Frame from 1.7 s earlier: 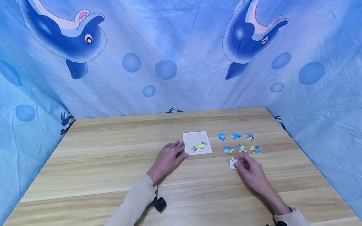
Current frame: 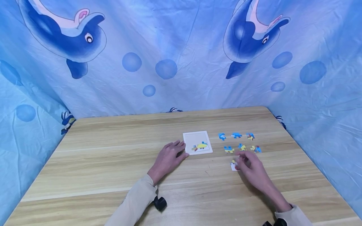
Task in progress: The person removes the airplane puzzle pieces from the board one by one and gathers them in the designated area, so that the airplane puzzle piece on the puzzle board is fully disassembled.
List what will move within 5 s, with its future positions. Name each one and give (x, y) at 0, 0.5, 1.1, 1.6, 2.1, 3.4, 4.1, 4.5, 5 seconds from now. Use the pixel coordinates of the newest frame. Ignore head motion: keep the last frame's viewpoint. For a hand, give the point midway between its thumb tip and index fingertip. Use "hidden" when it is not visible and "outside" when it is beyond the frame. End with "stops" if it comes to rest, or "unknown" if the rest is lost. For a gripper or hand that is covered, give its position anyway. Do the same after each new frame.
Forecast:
right hand: (233, 159) (218, 156) (201, 153) (194, 150) (192, 149) (192, 150) (193, 148) (193, 148) (196, 146)

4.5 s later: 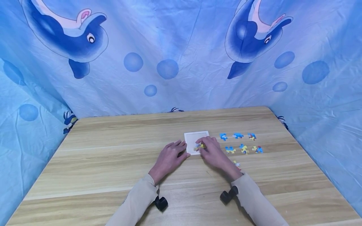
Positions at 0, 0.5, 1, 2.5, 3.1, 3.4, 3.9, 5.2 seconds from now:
yellow, white and red puzzle edge piece: (199, 148) (199, 148) (200, 148) (229, 155) (241, 160) (247, 163) (251, 166) (251, 166)
right hand: (194, 148) (197, 146) (200, 146) (229, 152) (243, 156) (248, 158) (252, 162) (252, 162)

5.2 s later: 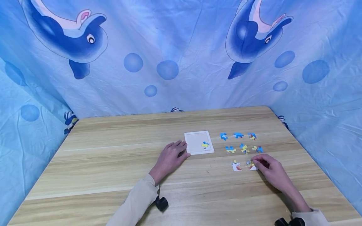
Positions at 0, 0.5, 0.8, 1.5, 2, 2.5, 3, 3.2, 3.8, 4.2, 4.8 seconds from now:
right hand: (252, 161) (252, 160) (249, 157) (224, 153) (211, 149) (204, 148) stops

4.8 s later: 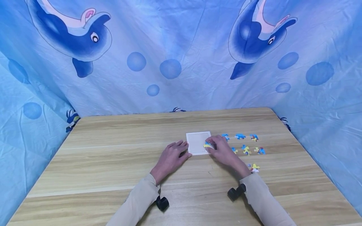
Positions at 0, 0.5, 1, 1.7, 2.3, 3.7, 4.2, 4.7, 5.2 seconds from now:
yellow, blue and white puzzle corner piece: (208, 146) (207, 146) (208, 146) (213, 147) (226, 151) (253, 159) (261, 163) (266, 164) (268, 165)
right hand: (203, 147) (203, 145) (206, 145) (212, 146) (224, 148) (253, 157) (261, 159) (267, 161) (267, 163)

